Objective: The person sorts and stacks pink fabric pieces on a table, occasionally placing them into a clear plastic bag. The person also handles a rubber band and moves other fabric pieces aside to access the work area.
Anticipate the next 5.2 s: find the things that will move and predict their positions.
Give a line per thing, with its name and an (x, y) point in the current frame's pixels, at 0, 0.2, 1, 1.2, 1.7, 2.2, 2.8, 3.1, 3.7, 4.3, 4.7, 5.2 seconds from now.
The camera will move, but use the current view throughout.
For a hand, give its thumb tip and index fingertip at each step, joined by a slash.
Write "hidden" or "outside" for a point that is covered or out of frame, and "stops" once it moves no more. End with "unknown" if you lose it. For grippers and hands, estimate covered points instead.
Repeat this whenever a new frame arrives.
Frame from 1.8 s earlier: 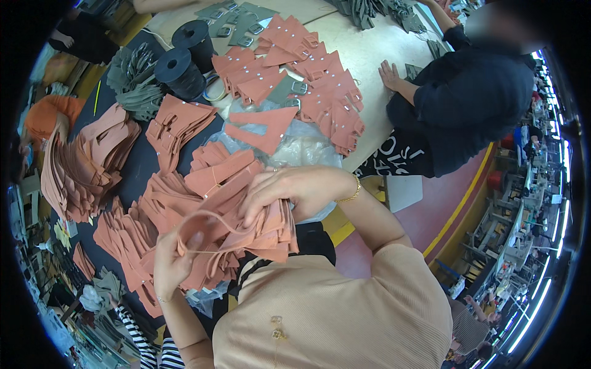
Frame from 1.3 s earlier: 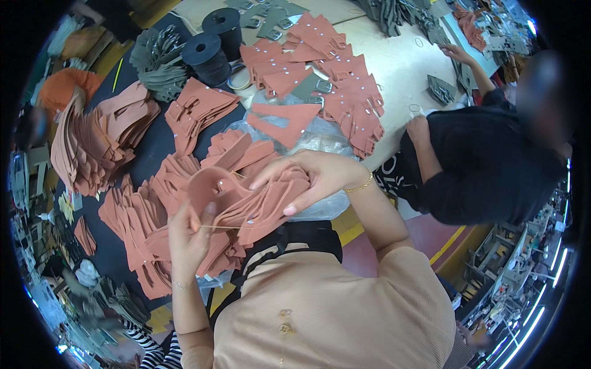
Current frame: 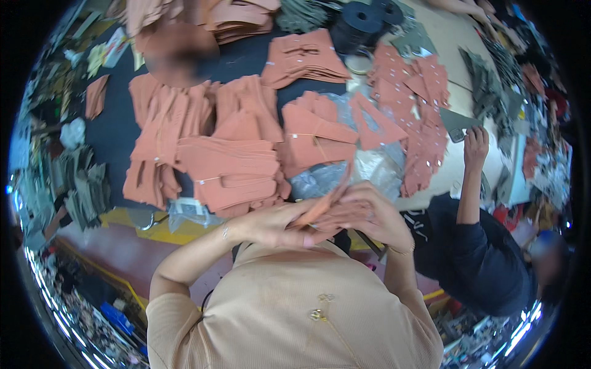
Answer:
stack of pink slotted fabric pieces: (328, 210) (320, 197) (227, 160) (241, 140) (327, 135) (326, 133) (333, 137) (355, 149) (318, 137) (324, 137) (326, 142) (331, 150)
single pink slotted fabric piece: (374, 125) (374, 125) (387, 127) (426, 118) (329, 131) (326, 128) (335, 134) (359, 147) hidden hidden hidden hidden
clear plastic bag: (360, 168) (360, 168) (360, 168) (360, 168) (360, 168) (360, 168) (360, 168) (360, 168) (360, 168) (344, 168) (346, 177) (345, 198)
left hand: (315, 237)/(333, 193) (317, 221)/(310, 187) (205, 174)/(205, 158) (220, 152)/(229, 139) (307, 120)/(311, 121) (322, 137)/(295, 121) (333, 153)/(316, 129) (356, 171)/(336, 149) (286, 230)/(278, 223) (304, 177)/(324, 132) (298, 175)/(325, 132) (306, 176)/(340, 149)
right hand: (342, 225)/(340, 198) (324, 208)/(324, 185) (397, 132)/(403, 125) (441, 135)/(449, 123) (319, 160)/(316, 148) (311, 164)/(307, 172) (345, 163)/(322, 161) (371, 173)/(343, 157) (326, 145)/(328, 123) (354, 141)/(356, 126) (361, 187)/(359, 182) (328, 217)/(351, 195)

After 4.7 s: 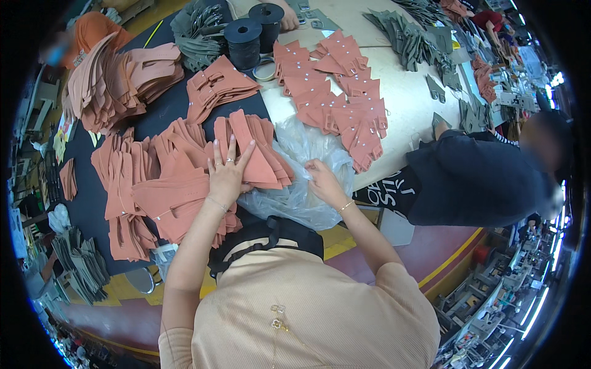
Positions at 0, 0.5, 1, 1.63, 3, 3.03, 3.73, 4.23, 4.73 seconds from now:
stack of pink slotted fabric pieces: (251, 149) (256, 153) (252, 149) (263, 145) stops
clear plastic bag: (300, 177) (311, 204) (327, 217) (276, 311) (201, 306) (198, 305) (162, 287) (182, 268) (184, 272)
left hand: (246, 190)/(251, 142) (253, 188)/(268, 151) (263, 170)/(281, 146) (274, 313)/(270, 251) (235, 288)/(229, 268) (231, 293)/(228, 271) (199, 277)/(188, 266) (195, 291)/(197, 292) (203, 293)/(200, 289)
right hand: (310, 178)/(306, 175) (291, 219)/(301, 190) (349, 229)/(346, 222) (294, 274)/(291, 266) (220, 284)/(204, 263) (216, 281)/(202, 261) (185, 274)/(172, 275) (207, 273)/(189, 263) (198, 267)/(194, 264)

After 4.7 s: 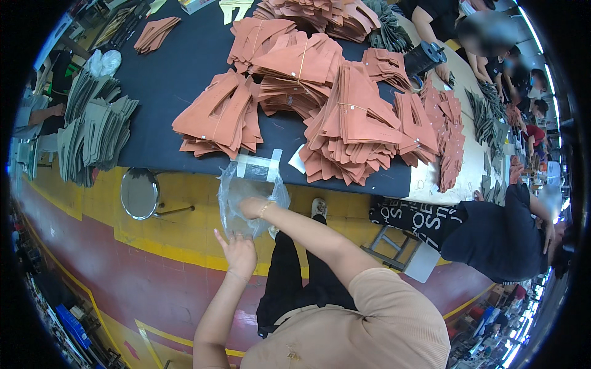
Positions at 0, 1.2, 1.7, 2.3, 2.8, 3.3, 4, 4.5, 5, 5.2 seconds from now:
banded bundle of pink fabric pieces: (259, 42) (259, 42) (259, 42) (261, 49) (258, 40) (259, 38) (258, 26) outside (377, 21) (423, 73)
left hand: (249, 243)/(245, 237) (296, 197)/(286, 194) (226, 120)/(228, 132) (255, 36)/(241, 37) (245, 46)/(227, 41) (246, 47)/(226, 40) (248, 42)/(227, 37) (247, 6)/outside outside (389, 27)/outside
right hand: (249, 213)/(241, 208) (356, 183)/(339, 167) (334, 152)/(317, 129) (332, 114)/(318, 94) (318, 44)/(304, 37) (305, 36)/(296, 24) (290, 33)/(288, 29) (275, 14)/outside (422, 82)/(418, 25) (486, 122)/(422, 72)

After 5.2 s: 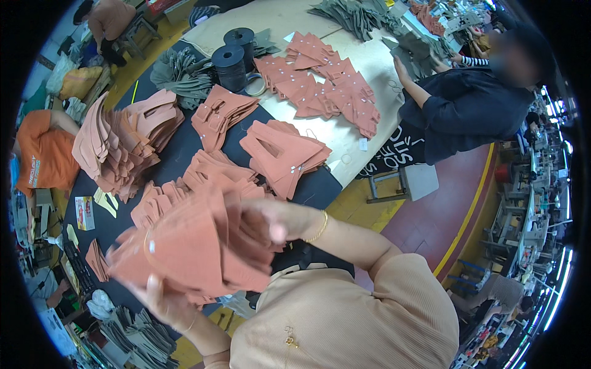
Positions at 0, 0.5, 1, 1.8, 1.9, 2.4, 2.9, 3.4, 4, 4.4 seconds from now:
banded bundle of pink fabric pieces: (199, 247) (283, 179) (298, 141) (360, 157) (355, 159) (347, 164) stops
banded bundle of pink and orange slotted pieces: (159, 203) (159, 203) (159, 203) (159, 203) (159, 203) (159, 203) (156, 213) (158, 214) (157, 212) (119, 229)
left hand: (153, 273)/(115, 249) (262, 203)/(208, 187) (223, 177)/(212, 168) (207, 230)/(191, 219) (201, 235)/(185, 224) (143, 271)/(139, 265) (139, 214)/(151, 220) (142, 210)/(157, 215) (147, 207)/(151, 214) (127, 236)/(110, 229)
right hand: (268, 255)/(202, 210) (303, 184)/(287, 157) (324, 152)/(304, 130) (373, 154)/(362, 146) (366, 155)/(358, 148) (359, 131)/(365, 121) (311, 137)/(310, 125) (231, 163)/(227, 156) (232, 169)/(229, 164) (192, 188)/(187, 183)

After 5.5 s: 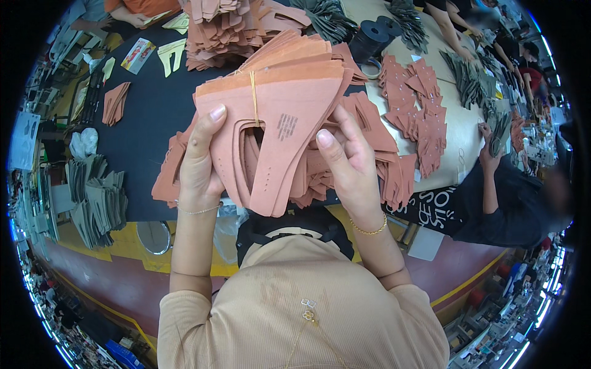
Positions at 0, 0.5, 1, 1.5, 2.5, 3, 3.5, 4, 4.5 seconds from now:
banded bundle of pink and orange slotted pieces: (270, 125) (298, 131) (299, 133) (321, 193) (400, 174) (385, 176) stops
left hand: (217, 108)/(234, 96) (236, 116)/(248, 100) (243, 125)/(273, 113) (286, 170)/(305, 166) (279, 177)/(279, 156) outside (93, 336)/(90, 332) (85, 331)/(81, 328) (73, 307)/(73, 314)
right hand: (318, 134)/(319, 103) (327, 158)/(350, 114) (347, 272)/(346, 239) (348, 195)/(363, 167) (408, 180)/(422, 166) (303, 150)/(297, 131) (220, 188)/(216, 176) (237, 144)/(220, 112) (239, 135)/(218, 111)

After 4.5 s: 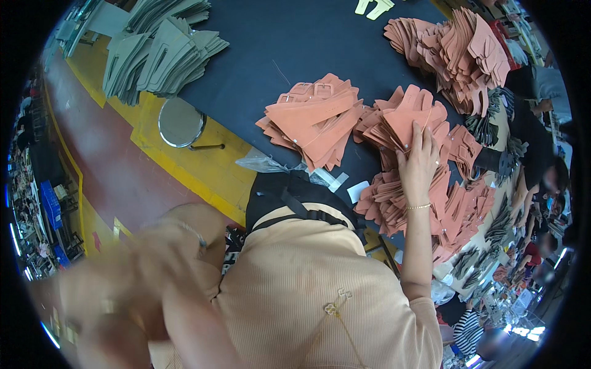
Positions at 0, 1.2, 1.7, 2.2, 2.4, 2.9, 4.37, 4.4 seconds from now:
small bundle of orange and pink pieces: hidden (376, 90) (340, 90) (326, 118) (327, 118) (323, 119) (311, 120) (311, 119)
pink fabric piece with buckles: (307, 100) (307, 100) (307, 100) (307, 100) (307, 100) (353, 76) (339, 122) (339, 121)
left hand: (88, 313)/(103, 347) (297, 141)/(287, 129) (312, 132)/(304, 116) (298, 125)/(298, 112) (305, 123)/(304, 116) (310, 123)/(308, 116) (283, 131)/(289, 133) (287, 130)/(293, 128)
right hand: (405, 151)/(417, 123) (383, 99)/(385, 79) (355, 130)/(352, 92) (326, 151)/(328, 121) (323, 151)/(323, 121) (354, 84)/(357, 81) (341, 127)/(362, 122) (341, 128)/(362, 124)

